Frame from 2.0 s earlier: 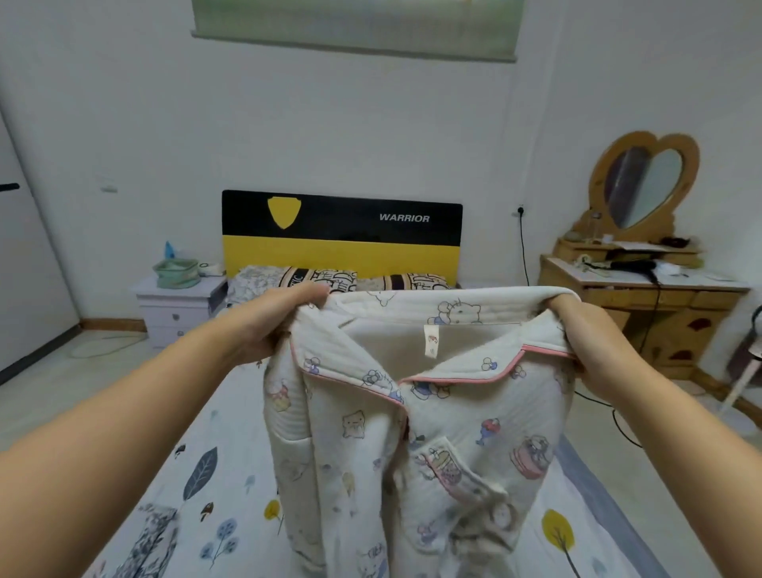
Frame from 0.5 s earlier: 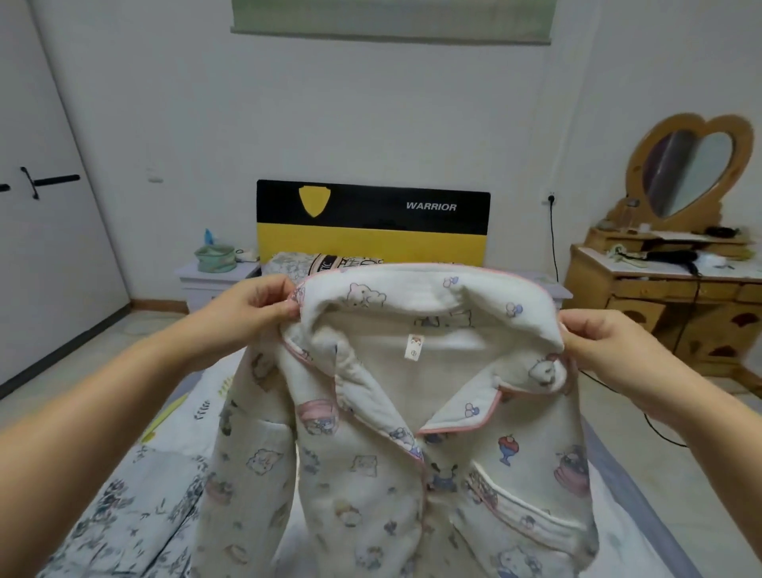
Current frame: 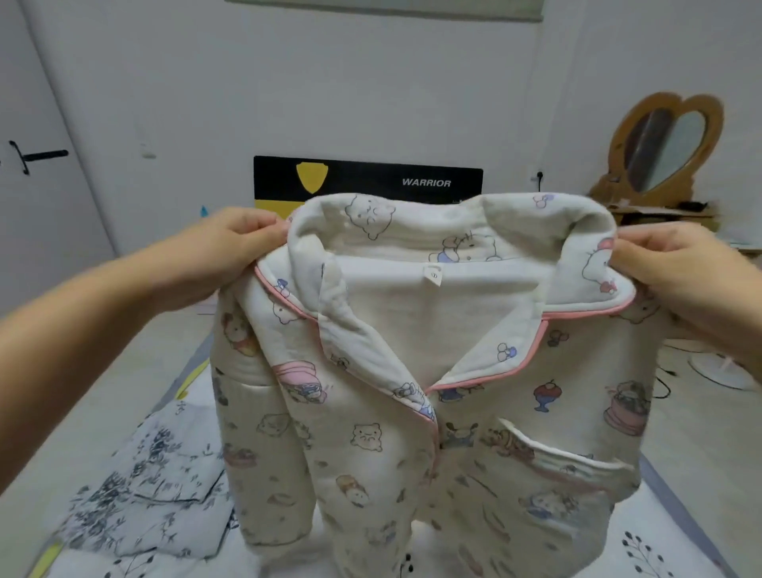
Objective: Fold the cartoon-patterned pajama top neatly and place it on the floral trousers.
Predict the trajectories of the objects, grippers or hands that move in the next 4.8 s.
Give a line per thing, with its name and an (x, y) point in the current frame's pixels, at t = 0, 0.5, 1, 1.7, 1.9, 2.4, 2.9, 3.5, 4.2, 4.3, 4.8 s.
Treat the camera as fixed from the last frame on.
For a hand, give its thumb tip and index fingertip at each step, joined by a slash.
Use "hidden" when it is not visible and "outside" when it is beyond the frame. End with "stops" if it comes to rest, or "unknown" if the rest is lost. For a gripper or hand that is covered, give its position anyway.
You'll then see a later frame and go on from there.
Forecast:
cartoon-patterned pajama top: (431, 447) (427, 491) (401, 476) (396, 487) (395, 490) (396, 477) (395, 493) (396, 516) (411, 527) (412, 522) (412, 537)
left hand: (298, 225)/(307, 254) (301, 253)/(298, 283) (338, 393)/(333, 405) (366, 420)/(357, 415) (367, 426)/(357, 418) (360, 410)/(358, 414) (357, 428)/(351, 432) (310, 465)/(302, 464) (307, 451)/(299, 452) (326, 443)/(314, 435) (387, 498)/(384, 475)
right hand: (575, 245)/(555, 265) (547, 271)/(539, 283) (453, 410)/(466, 420) (421, 412)/(429, 411) (422, 439)/(427, 421) (438, 420)/(437, 421) (437, 424)/(444, 432) (493, 488)/(508, 488) (519, 470)/(525, 476) (504, 472)/(518, 461) (448, 514)/(456, 489)

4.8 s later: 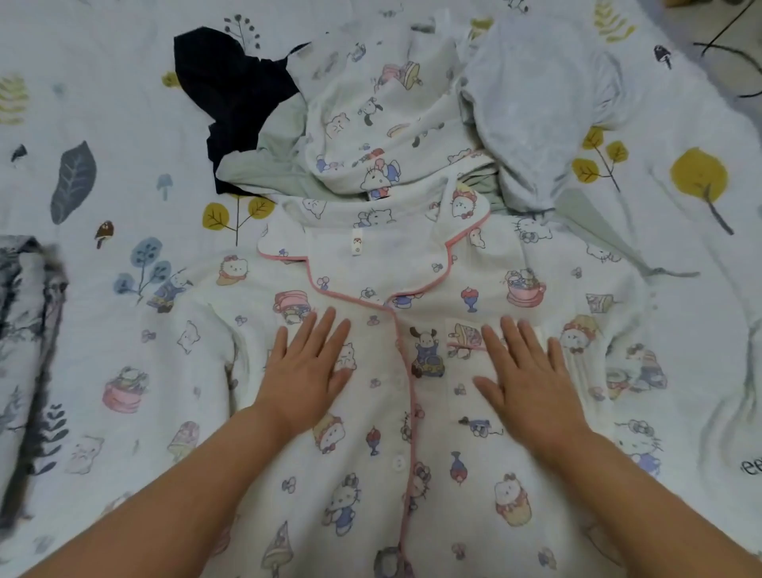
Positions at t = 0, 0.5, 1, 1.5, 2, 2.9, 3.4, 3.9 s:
cartoon-patterned pajama top: (407, 417) (399, 463) (400, 459) (423, 482) (422, 468) (405, 434) (366, 445) (406, 446)
left hand: (351, 359)/(343, 313) outside/(238, 532) outside outside (184, 510)/(181, 528) (90, 458)/(85, 466) unknown
right hand: (475, 370)/(489, 319) (558, 571)/(588, 520) outside outside (604, 453)/(616, 484) (191, 408)/(175, 360) (203, 410)/(209, 406) (350, 401)/(372, 408)

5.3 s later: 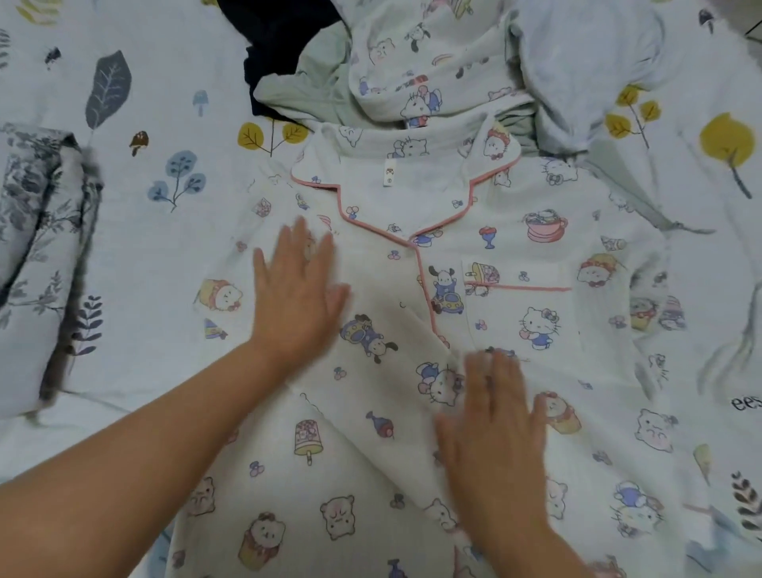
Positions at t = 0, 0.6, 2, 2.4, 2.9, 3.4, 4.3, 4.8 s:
cartoon-patterned pajama top: (435, 381) (430, 379) (495, 350) (534, 328) (483, 345) (458, 362) (415, 357) (407, 357)
left hand: (342, 281)/(320, 235) (376, 308)/(373, 275) (676, 242)/(655, 225) (681, 203)/(663, 199) (522, 225)/(535, 206) (440, 295)/(421, 290) (354, 325)/(331, 290) (302, 352)/(309, 309)
right hand: (442, 418)/(471, 365) (504, 404)/(490, 392) outside outside (470, 396)/(466, 437) (606, 236)/(596, 213) (472, 269)/(499, 214) (510, 242)/(534, 198)

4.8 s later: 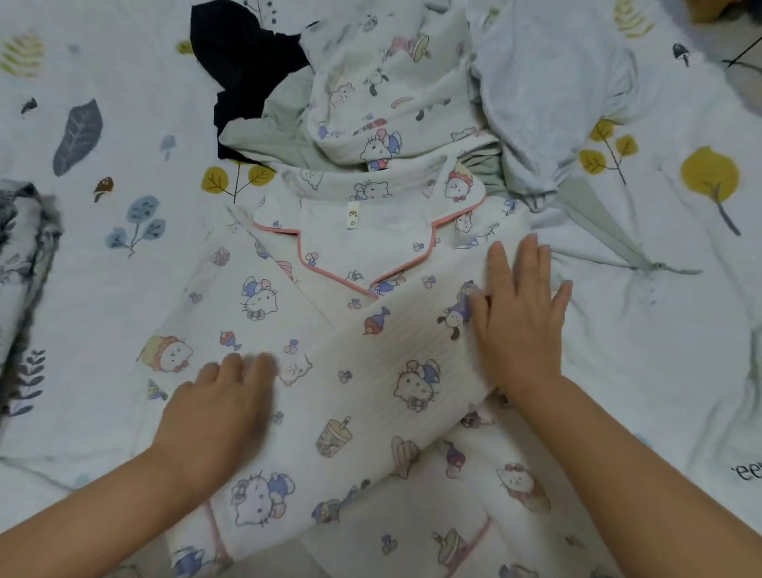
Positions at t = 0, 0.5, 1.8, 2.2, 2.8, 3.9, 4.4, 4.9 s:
cartoon-patterned pajama top: (363, 417) (369, 408) (374, 436) (372, 452) (378, 349) (379, 297) stops
left hand: (250, 411)/(261, 362) (349, 401)/(343, 347) outside/(137, 548) outside (95, 303)/(111, 316) (342, 260)/(329, 220) (349, 339)/(345, 287) (381, 334)/(385, 286)
right hand: (474, 289)/(499, 242) (469, 278)/(493, 239) outside outside/(658, 553) (643, 301)/(618, 298) (418, 260)/(435, 221) (382, 333)/(407, 282) (538, 361)/(573, 356)

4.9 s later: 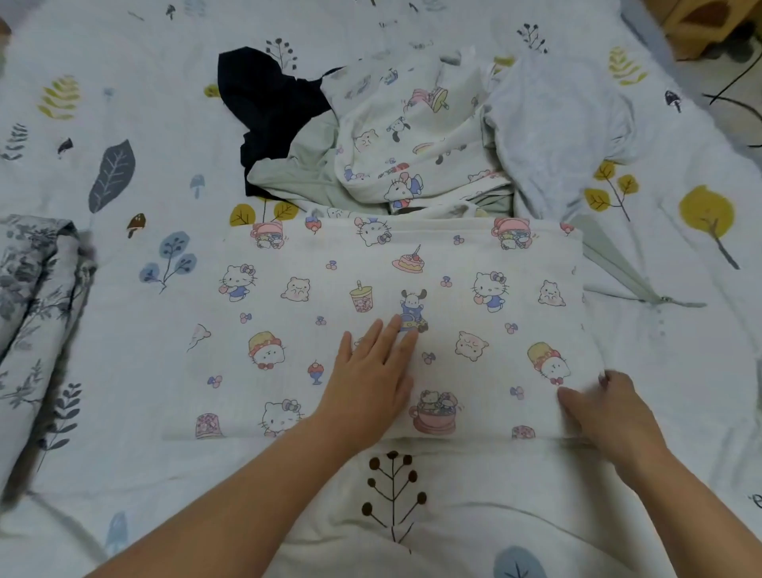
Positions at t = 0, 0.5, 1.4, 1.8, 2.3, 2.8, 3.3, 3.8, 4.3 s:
cartoon-patterned pajama top: (399, 328) (374, 327) (273, 323) (274, 324) (277, 323) (270, 328) (273, 332) (266, 334) (218, 369)
left hand: (408, 366)/(410, 319) (396, 275)/(403, 266) (230, 263)/(182, 252) (197, 279)/(170, 264) (237, 235)/(243, 252) (241, 204)/(222, 184) (284, 303)/(280, 264) (232, 324)/(221, 316) (181, 370)/(168, 318)
right hand: (557, 391)/(589, 386) (460, 342)/(473, 305) (270, 344)/(295, 291) (263, 376)/(292, 305) (278, 389)/(292, 312) (263, 386)/(281, 325) (299, 331)/(323, 288) (310, 323)/(350, 312) (277, 349)/(299, 315)

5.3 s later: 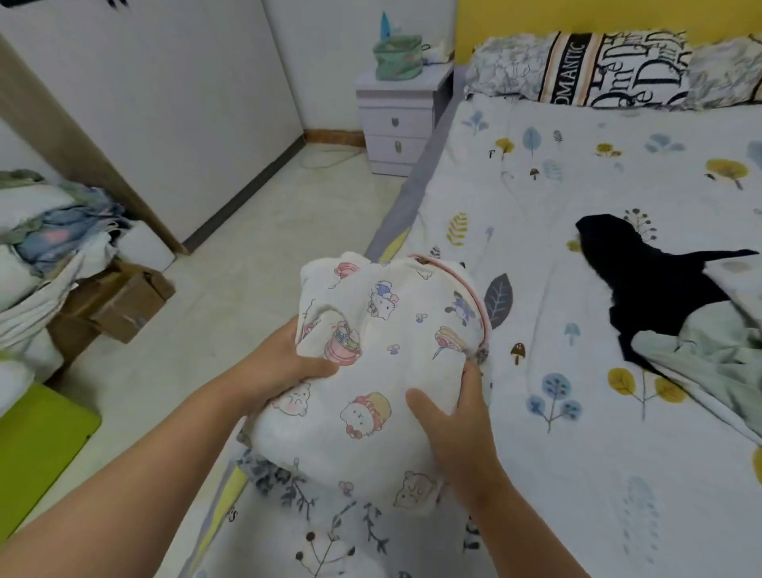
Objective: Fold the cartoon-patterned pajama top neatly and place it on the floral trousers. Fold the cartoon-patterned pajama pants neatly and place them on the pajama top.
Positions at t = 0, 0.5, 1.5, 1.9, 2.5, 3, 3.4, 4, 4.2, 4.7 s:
cartoon-patterned pajama top: (375, 375) (365, 415) (365, 395) (365, 395) (365, 395) (365, 395) (365, 395) (365, 395) (365, 395) hidden
cartoon-patterned pajama pants: (741, 280) (741, 280) (741, 280) (741, 280) (741, 280) (741, 280) (741, 280) (741, 280) outside outside
left hand: (341, 370)/(342, 323) (342, 366)/(318, 318) (362, 363)/(359, 334) (346, 402)/(342, 369) (376, 399)/(371, 408) (691, 442)/(690, 458) outside outside outside outside
right hand: (407, 391)/(433, 357) (410, 363)/(418, 367) (386, 367)/(408, 336) (357, 431)/(377, 392) (434, 463)/(424, 455) outside outside outside outside outside

